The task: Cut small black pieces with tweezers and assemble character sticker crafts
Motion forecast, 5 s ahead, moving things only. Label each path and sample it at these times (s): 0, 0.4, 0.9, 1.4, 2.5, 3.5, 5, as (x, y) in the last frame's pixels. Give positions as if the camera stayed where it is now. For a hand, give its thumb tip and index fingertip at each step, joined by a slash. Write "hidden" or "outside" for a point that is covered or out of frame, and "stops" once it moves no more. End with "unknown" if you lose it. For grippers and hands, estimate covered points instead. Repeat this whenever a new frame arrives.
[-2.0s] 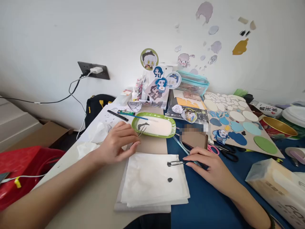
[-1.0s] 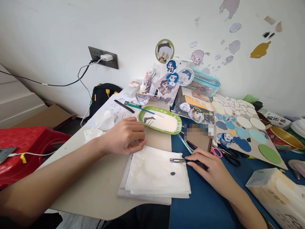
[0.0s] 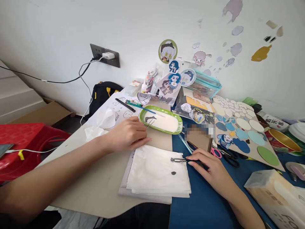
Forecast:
black tweezers: (191, 161) (193, 161) (194, 162) (193, 163) (193, 161) (202, 160) (201, 162)
left hand: (149, 138)/(139, 142) (151, 139)/(139, 142) (151, 139)/(138, 142) (151, 139)/(138, 142) (151, 139)/(139, 143) (150, 138)/(138, 142) (179, 153)/(177, 152)
right hand: (192, 162)/(187, 161) (194, 162)/(189, 160) (194, 162)/(189, 161) (193, 163)/(188, 162) (193, 162)/(188, 161) (200, 162)/(196, 159) (202, 164)/(195, 160)

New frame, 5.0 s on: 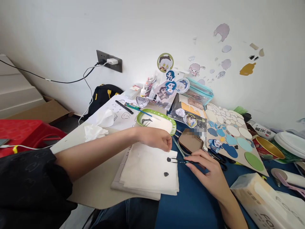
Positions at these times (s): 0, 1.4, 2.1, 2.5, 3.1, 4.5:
black tweezers: (190, 162) (189, 164) (189, 165) (190, 165) (185, 177) (185, 174)
small black cutout piece: (169, 160) (169, 160) (169, 160) (169, 161) (169, 170) (167, 169)
right hand: (191, 164)/(185, 161) (190, 166)/(186, 163) (191, 166)/(186, 163) (192, 165)/(188, 164) (193, 181)/(186, 179) (188, 177)/(182, 173)

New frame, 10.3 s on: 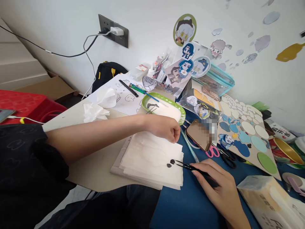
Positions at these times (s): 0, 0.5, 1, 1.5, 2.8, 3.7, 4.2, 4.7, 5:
black tweezers: (194, 169) (194, 174) (194, 175) (197, 172) (197, 167) (197, 169) (195, 169) (196, 171) (194, 173)
right hand: (196, 172)/(192, 168) (200, 177)/(195, 173) (200, 177)/(194, 171) (206, 179)/(201, 173) (201, 169)/(195, 164) (202, 172)/(197, 166) (198, 173)/(194, 167) (202, 175)/(197, 169) (200, 176)/(193, 171)

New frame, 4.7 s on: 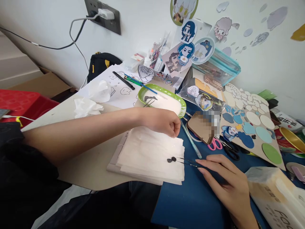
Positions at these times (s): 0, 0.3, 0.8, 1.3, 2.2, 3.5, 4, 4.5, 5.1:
black tweezers: (197, 165) (195, 167) (193, 166) (193, 165) (195, 166) (199, 173) (198, 181) (198, 177) (207, 163)
small black cutout piece: (174, 159) (174, 159) (174, 159) (174, 159) (174, 159) (174, 159) (174, 159) (174, 160) (191, 138)
right hand: (204, 169)/(199, 164) (201, 170)/(195, 166) (196, 168)/(189, 163) (197, 167)/(190, 162) (198, 169)/(192, 164) (203, 180)/(196, 172) (205, 188)/(197, 179) (202, 183)/(196, 175) (212, 172)/(206, 178)

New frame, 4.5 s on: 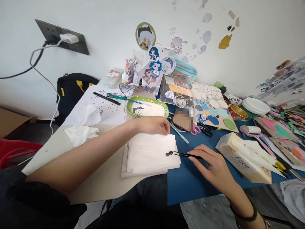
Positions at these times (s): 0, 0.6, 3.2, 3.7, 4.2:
black tweezers: (190, 156) (191, 143) hidden (202, 144) (238, 121)
small black cutout piece: (171, 153) (178, 131) hidden hidden hidden
right hand: (193, 158)/(188, 155) (195, 147)/(193, 152) unknown

